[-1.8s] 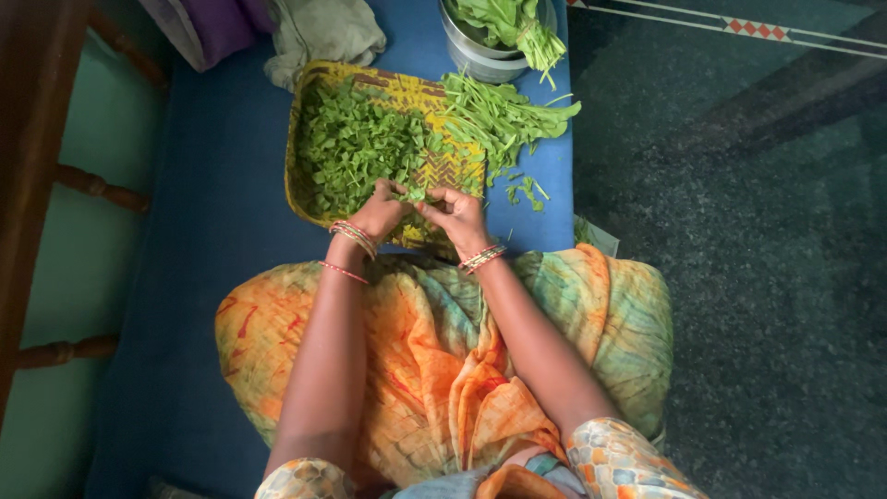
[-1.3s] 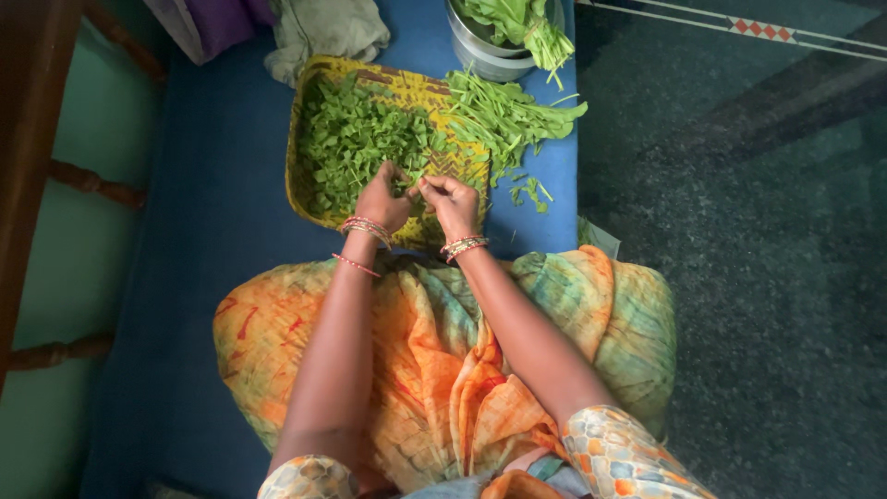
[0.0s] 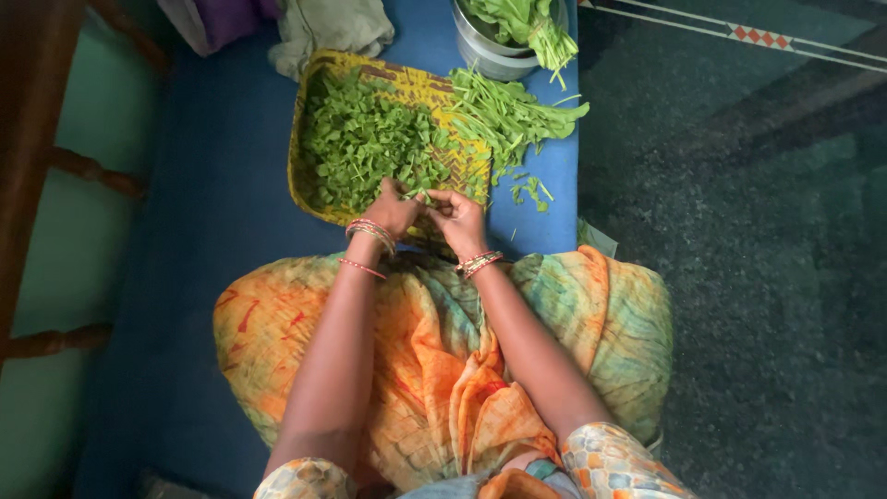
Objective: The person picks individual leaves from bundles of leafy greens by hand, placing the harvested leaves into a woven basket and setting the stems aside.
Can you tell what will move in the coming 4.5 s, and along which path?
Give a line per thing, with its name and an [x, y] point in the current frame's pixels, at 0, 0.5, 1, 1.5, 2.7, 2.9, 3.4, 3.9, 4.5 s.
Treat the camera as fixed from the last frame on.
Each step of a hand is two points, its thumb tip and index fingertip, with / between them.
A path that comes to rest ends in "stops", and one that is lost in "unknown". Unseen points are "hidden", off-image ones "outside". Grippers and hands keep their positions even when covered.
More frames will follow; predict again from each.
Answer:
left hand: [424, 195]/[398, 187] [416, 201]/[393, 174] [409, 202]/[387, 186] [425, 202]/[421, 202] [414, 197]/[399, 189] [415, 200]/[411, 201] [421, 201]/[405, 195] [415, 203]/[395, 196] [423, 201]/[411, 197]
right hand: [425, 211]/[426, 194] [429, 187]/[427, 180] [446, 187]/[445, 173] [427, 209]/[422, 192] [441, 192]/[440, 181] [431, 202]/[431, 178] [425, 201]/[422, 189] [430, 203]/[432, 197] [431, 202]/[425, 188]

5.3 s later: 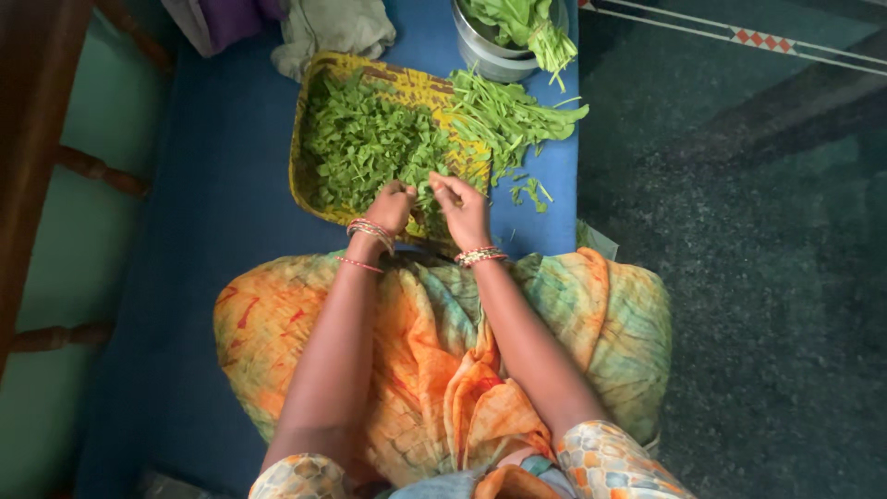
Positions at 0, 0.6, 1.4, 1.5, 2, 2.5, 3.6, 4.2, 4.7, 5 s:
left hand: [413, 186]/[412, 198] [417, 184]/[418, 203] [412, 189]/[401, 195] [413, 193]/[400, 199] [409, 185]/[414, 196] [411, 179]/[417, 187] [395, 165]/[409, 178] [416, 194]/[404, 200] [376, 158]/[385, 175] [384, 156]/[379, 182]
right hand: [434, 188]/[432, 175] [426, 203]/[422, 184] [426, 193]/[425, 186] [428, 197]/[427, 190] [436, 189]/[431, 178] [433, 192]/[431, 186] [447, 185]/[448, 179] [433, 196]/[434, 190] [428, 208]/[434, 194] [438, 200]/[441, 192]

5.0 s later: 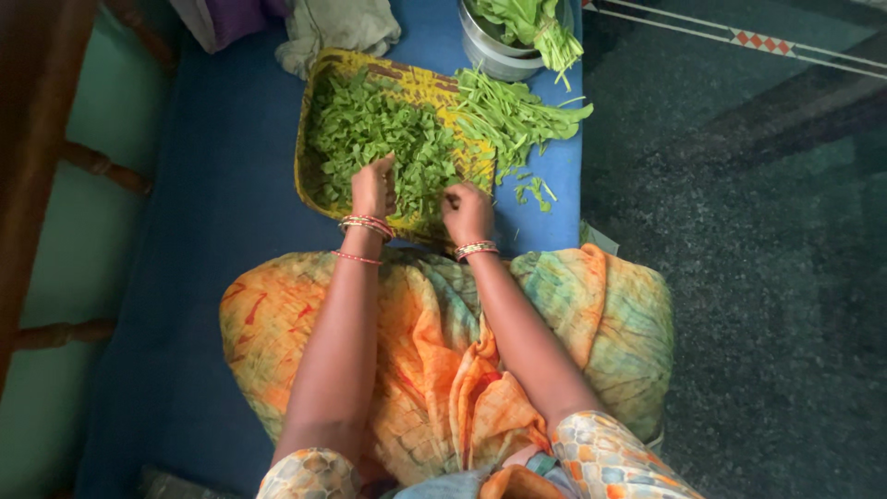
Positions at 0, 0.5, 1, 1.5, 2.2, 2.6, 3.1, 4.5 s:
left hand: [391, 154]/[385, 180] [431, 185]/[429, 203] [428, 198]/[415, 204] [426, 196]/[414, 199] [415, 207]/[402, 196] [426, 202]/[416, 203] [435, 202]/[415, 200] [370, 140]/[369, 169]
right hand: [443, 199]/[446, 191] [448, 197]/[446, 186] [435, 202]/[442, 187] [432, 193]/[430, 188] [451, 197]/[450, 194] [444, 196]/[444, 194] [439, 196]/[437, 194] [454, 180]/[459, 172]

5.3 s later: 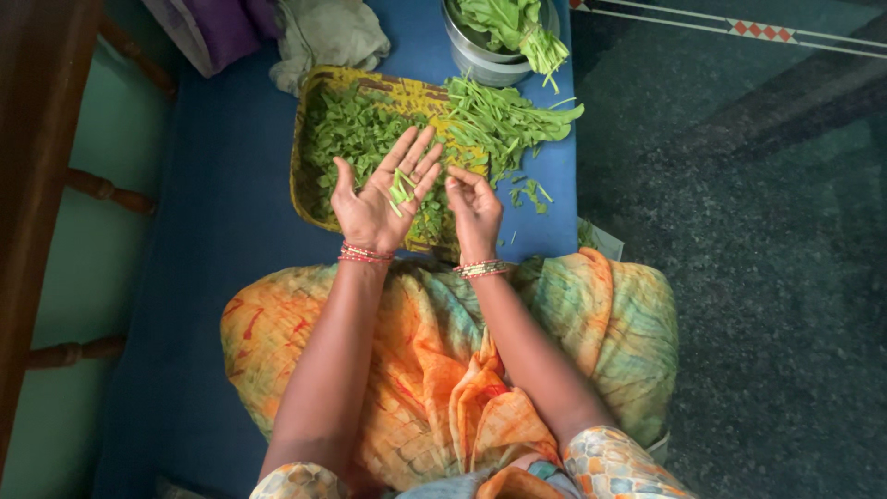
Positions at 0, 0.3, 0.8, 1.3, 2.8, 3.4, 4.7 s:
left hand: [329, 151]/[416, 129] [341, 154]/[423, 134] [329, 154]/[405, 127] [338, 164]/[409, 143] [343, 157]/[344, 135] [332, 164]/[349, 158] [328, 159]/[351, 154]
right hand: [449, 181]/[449, 169] [405, 206]/[408, 193] [442, 178]/[443, 160] [412, 168]/[412, 160] [585, 163]/[580, 164] [517, 192]/[523, 187] [532, 207]/[536, 199]

